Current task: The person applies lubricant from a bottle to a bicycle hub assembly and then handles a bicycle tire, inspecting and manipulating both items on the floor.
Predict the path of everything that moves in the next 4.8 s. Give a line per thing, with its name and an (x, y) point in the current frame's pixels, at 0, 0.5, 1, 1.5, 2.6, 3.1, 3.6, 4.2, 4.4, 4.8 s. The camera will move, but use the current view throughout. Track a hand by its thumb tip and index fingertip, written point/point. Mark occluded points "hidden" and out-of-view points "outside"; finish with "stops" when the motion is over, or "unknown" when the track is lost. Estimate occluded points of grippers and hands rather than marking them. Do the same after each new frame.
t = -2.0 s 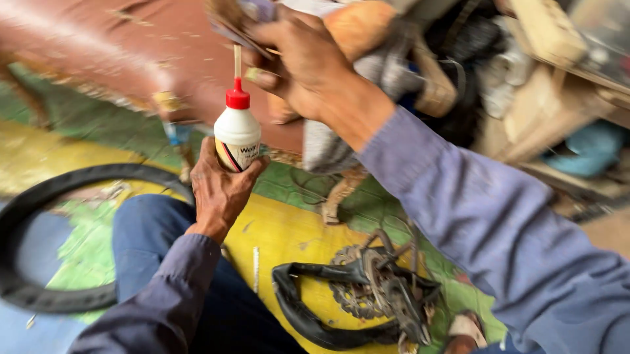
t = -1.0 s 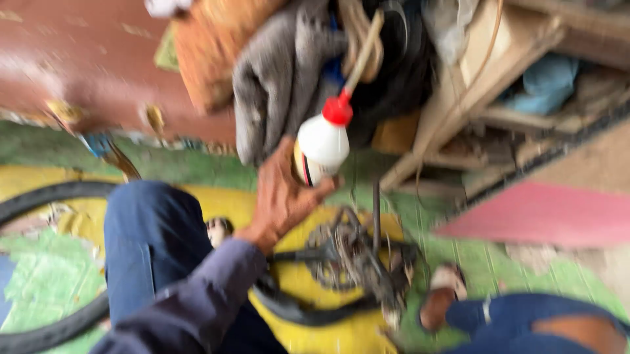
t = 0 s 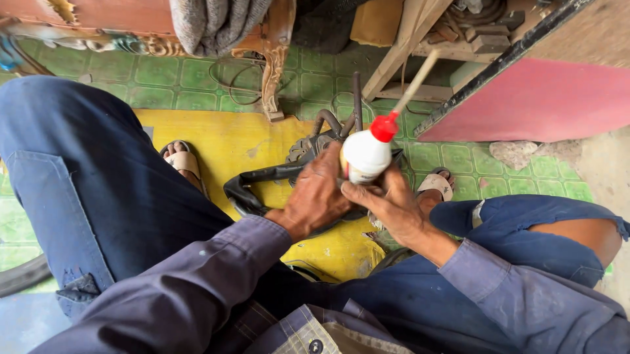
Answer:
white bottle with red cap: (365, 155) (436, 125) (416, 137) (413, 142) (410, 149) stops
left hand: (365, 191)/(353, 150) (359, 128)/(349, 111) (344, 80)/(322, 110) (329, 75)/(318, 110) (299, 83)/(294, 107) (295, 83)/(291, 106) stops
right hand: (348, 188)/(353, 165) (414, 147)/(425, 118) (398, 154)/(412, 128) (395, 163)/(408, 135) (395, 169)/(412, 141) (397, 170)/(413, 144) stops

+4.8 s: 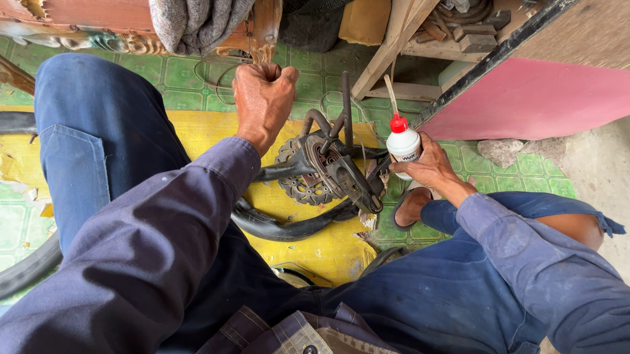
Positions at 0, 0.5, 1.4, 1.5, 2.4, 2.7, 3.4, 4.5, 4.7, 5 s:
white bottle with red cap: (405, 148) (403, 147) (403, 149) (403, 149) (406, 155) (409, 169) (397, 171) (396, 131) (381, 107) (402, 106)
left hand: (289, 73)/(287, 98) (287, 74)/(285, 98) (288, 72)/(285, 97) (288, 72)/(285, 97) (287, 71)/(286, 95) (286, 73)/(283, 97) (291, 80)/(284, 104) (357, 144)/(348, 102) (357, 144)/(349, 106) (348, 149)/(347, 116)
right hand: (392, 169)/(407, 142) (393, 170)/(407, 141) (392, 172)/(406, 142) (393, 172)/(406, 142) (396, 178)/(410, 145) (404, 191)/(414, 160) (404, 189)/(406, 167) (384, 153)/(398, 129) (366, 129)/(390, 101) (383, 125)/(394, 100)

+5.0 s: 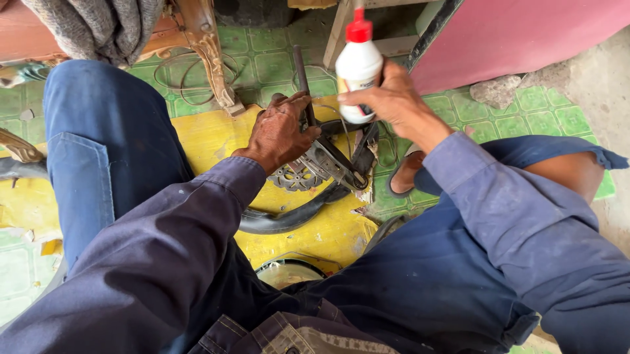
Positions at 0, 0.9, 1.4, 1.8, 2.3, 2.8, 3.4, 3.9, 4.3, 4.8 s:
white bottle with red cap: (358, 75) (386, 65) (383, 69) (381, 69) (385, 72) (374, 78) (369, 78) (367, 78) (371, 76) (395, 80)
left hand: (314, 135)/(306, 99) (311, 113)/(290, 99) (305, 108)/(283, 105) (306, 120)/(284, 117) (298, 114)/(273, 111) (310, 113)/(294, 119) (297, 124)/(282, 95) (310, 135)/(314, 108) (311, 136)/(315, 111) (311, 145)/(316, 121)
right hand: (342, 102)/(350, 70) (366, 89)/(379, 58) (364, 93)/(378, 62) (362, 96)/(377, 65) (365, 97)/(380, 65) (360, 105)/(374, 68) (355, 105)/(366, 70) (354, 105)/(366, 71) (355, 102)/(370, 67) (380, 95)/(400, 75)

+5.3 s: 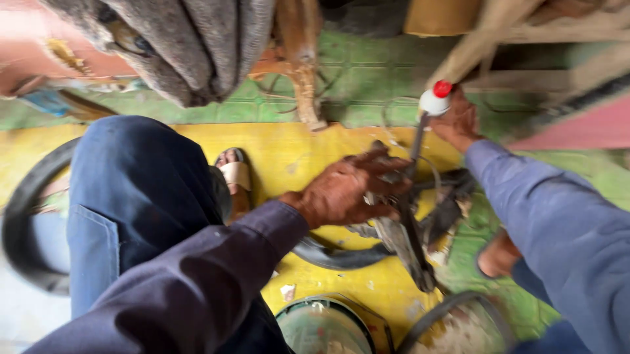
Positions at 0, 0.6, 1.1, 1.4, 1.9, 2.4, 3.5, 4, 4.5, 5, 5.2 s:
white bottle with red cap: (435, 102) (345, 94) (357, 95) stops
left hand: (392, 218)/(407, 188) (390, 221)/(406, 195) (346, 174)/(368, 156) (331, 159)/(338, 130) (365, 155)/(362, 121) (411, 145)/(414, 106) (404, 155)/(402, 131) (402, 154)/(401, 129) (404, 153)/(402, 128) (408, 146)/(406, 118) (401, 140)/(402, 116)
right hand: (422, 116)/(446, 89) (351, 107)/(358, 91) (385, 77)/(386, 79) (411, 136)/(408, 147) (477, 180)/(475, 178) (471, 169)/(467, 166) outside outside/(602, 134) outside outside outside

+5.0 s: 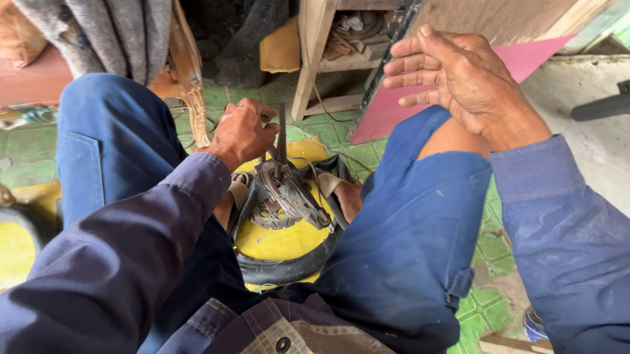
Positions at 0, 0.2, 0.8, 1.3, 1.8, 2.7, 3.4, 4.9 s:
metal hub assembly with disc and handle: (285, 193) (285, 193) (285, 193) (304, 197) (295, 194) (297, 202) (301, 190) (298, 195)
left hand: (275, 128)/(270, 112) (268, 124)/(266, 109) (276, 131)/(275, 115) (287, 164)/(307, 143) (286, 174)/(295, 157) (302, 178)/(289, 165) (314, 157)/(299, 180) (278, 177)/(302, 147)
right hand: (426, 27)/(398, 50) (424, 13)/(392, 44) (333, 112)/(330, 119) (295, 151)/(292, 162) (286, 162)/(286, 172) (304, 169)/(312, 167) (273, 124)/(272, 125) (301, 172)/(298, 176)

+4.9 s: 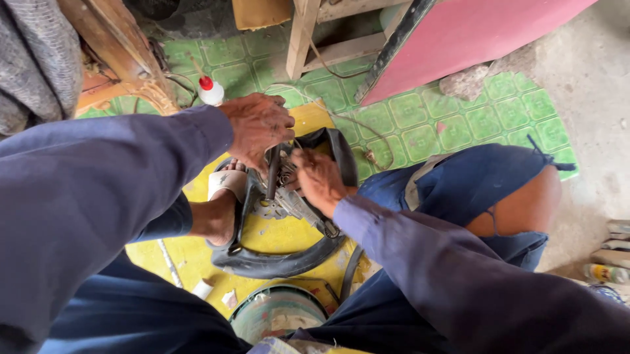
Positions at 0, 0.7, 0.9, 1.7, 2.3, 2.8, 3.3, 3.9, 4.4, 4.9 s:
metal hub assembly with disc and handle: (290, 192) (283, 195) (286, 192) (284, 186) (279, 179) (279, 180) (280, 182) (284, 182) stops
left hand: (264, 179)/(290, 136) (287, 169)/(267, 145) (292, 160)/(269, 141) (277, 152)/(275, 127) (288, 117)/(267, 111) (279, 146)/(270, 120) (262, 139)/(269, 109) (282, 124)/(273, 108) (275, 138)/(266, 106) (275, 135)/(256, 104)
right hand: (292, 163)/(290, 164) (289, 160)/(284, 161) (287, 147)/(282, 146) (300, 190)/(308, 183) (292, 183)/(302, 181) (291, 184)/(301, 178) (294, 188)/(303, 182) (297, 186)/(303, 183) (296, 185)/(304, 181) (296, 185)/(307, 177)

